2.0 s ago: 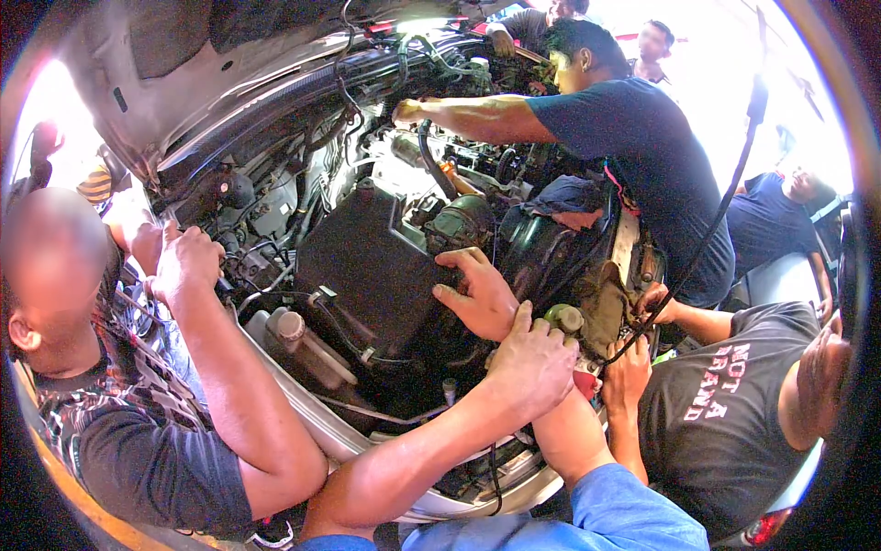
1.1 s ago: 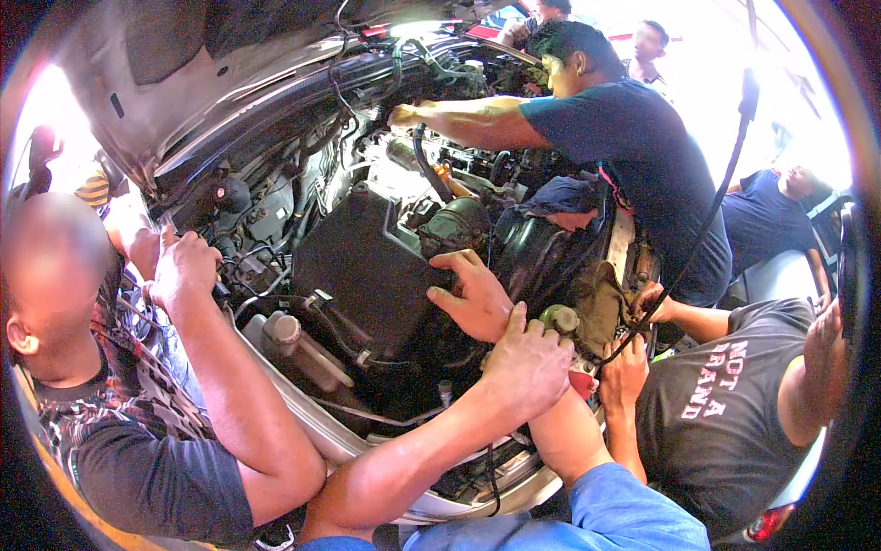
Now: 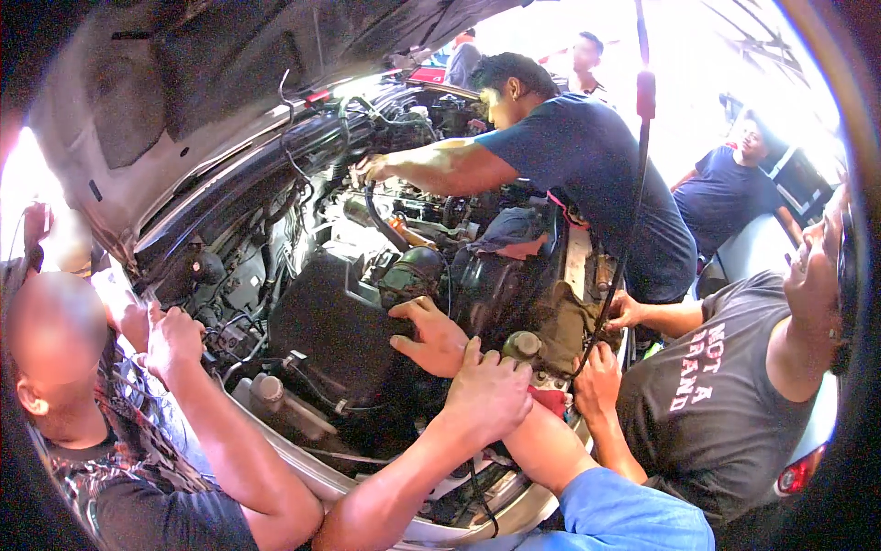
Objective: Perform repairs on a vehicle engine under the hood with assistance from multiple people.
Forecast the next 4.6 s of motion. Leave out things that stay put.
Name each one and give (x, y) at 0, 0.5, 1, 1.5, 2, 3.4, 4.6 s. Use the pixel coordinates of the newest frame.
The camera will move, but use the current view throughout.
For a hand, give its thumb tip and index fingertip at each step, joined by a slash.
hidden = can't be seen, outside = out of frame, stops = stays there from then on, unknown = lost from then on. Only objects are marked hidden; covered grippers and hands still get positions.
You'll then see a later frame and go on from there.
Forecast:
left hand: (525, 393)/(515, 375) (524, 396)/(517, 377) (524, 397)/(517, 378) (525, 395)/(515, 378) (524, 395)/(514, 377) (523, 397)/(513, 377) (518, 410)/(516, 381)

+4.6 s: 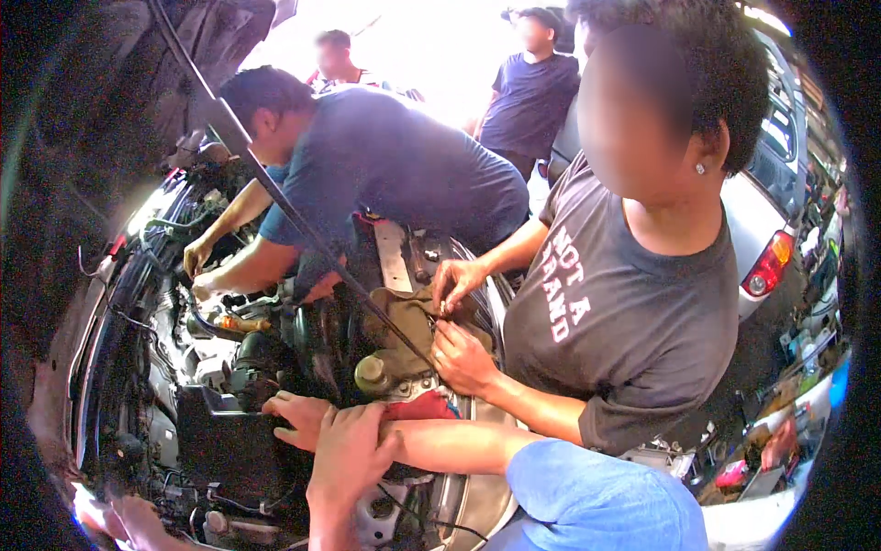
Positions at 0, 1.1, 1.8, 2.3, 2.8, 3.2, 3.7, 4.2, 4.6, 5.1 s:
left hand: (396, 435)/(380, 409) (420, 419)/(407, 414) (347, 392)/(341, 374) (319, 405)/(310, 390) (324, 410)/(311, 393) (326, 411)/(314, 394) (331, 408)/(320, 399) (369, 414)/(348, 403) stops
right hand: (274, 433)/(263, 404) (280, 428)/(277, 408) (277, 429)/(264, 395) (232, 426)/(226, 401) (231, 428)/(220, 403) (231, 427)/(221, 403) (237, 428)/(229, 407) (241, 428)/(234, 411) stops

